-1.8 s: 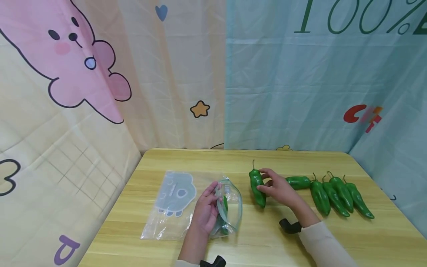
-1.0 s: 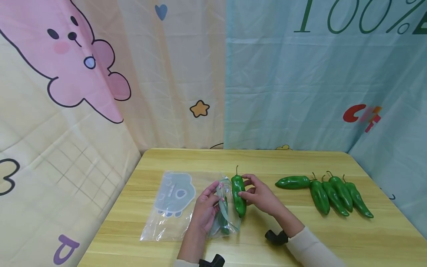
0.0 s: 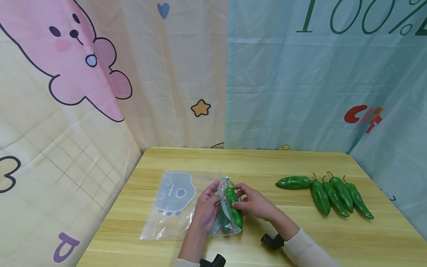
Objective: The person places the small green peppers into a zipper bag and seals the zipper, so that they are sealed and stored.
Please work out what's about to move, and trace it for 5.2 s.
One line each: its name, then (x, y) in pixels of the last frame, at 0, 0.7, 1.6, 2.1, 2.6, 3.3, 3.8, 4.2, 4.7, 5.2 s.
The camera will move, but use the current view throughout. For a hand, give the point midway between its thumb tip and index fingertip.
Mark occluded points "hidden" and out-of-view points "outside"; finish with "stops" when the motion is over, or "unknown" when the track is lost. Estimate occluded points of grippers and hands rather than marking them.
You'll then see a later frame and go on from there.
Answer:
small green pepper: (234, 206) (232, 209) (228, 210) stops
right hand: (230, 197) (228, 201) (230, 195) (228, 199) (240, 188) (272, 176) (295, 174) (306, 176) (304, 176) (300, 177)

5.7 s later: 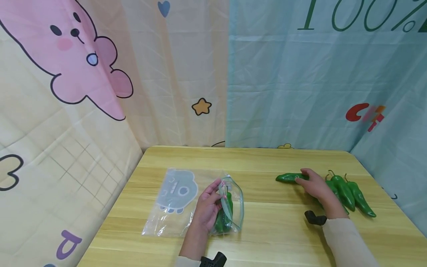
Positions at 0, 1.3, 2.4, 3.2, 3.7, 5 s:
small green pepper: (292, 178) (290, 181) (294, 185) (291, 183) (286, 181) (265, 186)
right hand: (299, 175) (292, 178) (292, 177) (290, 174) (287, 173) (264, 179)

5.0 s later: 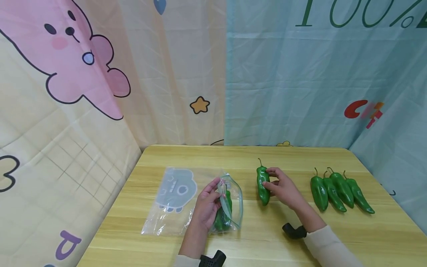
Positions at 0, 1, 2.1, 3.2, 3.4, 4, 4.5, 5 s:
small green pepper: (264, 185) (247, 199) (240, 203) (234, 201) (232, 202) (232, 203) (229, 203) (227, 204)
right hand: (263, 177) (244, 192) (236, 195) (232, 192) (230, 195) stops

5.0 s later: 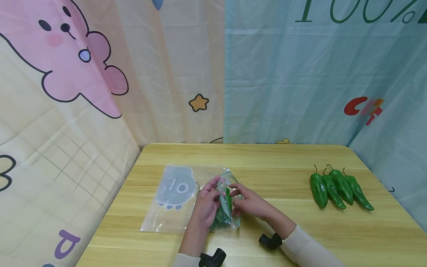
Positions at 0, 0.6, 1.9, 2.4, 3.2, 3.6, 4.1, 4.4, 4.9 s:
small green pepper: (227, 202) (221, 209) stops
right hand: (229, 195) (227, 197) (266, 181) (292, 176) (320, 178) (319, 181) (318, 181) (314, 183) (311, 184)

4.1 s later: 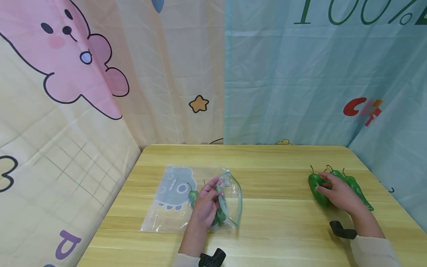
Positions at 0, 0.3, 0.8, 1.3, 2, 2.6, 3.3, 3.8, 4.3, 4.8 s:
small green pepper: (318, 190) (315, 190) (313, 189) (311, 188) (310, 184) (303, 181) (290, 182) (283, 182) (272, 182) (265, 181)
right hand: (317, 182) (314, 183) (311, 184) (309, 184) (306, 179) (302, 175) (291, 174) (284, 176) (272, 177) (265, 176)

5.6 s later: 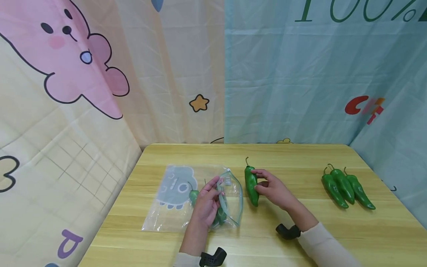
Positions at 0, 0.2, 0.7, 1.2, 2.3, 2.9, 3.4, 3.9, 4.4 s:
small green pepper: (252, 185) (248, 188) (239, 192) (235, 196) (230, 201) stops
right hand: (252, 180) (248, 183) (238, 187) (234, 191) (230, 198) (232, 196) (232, 192) stops

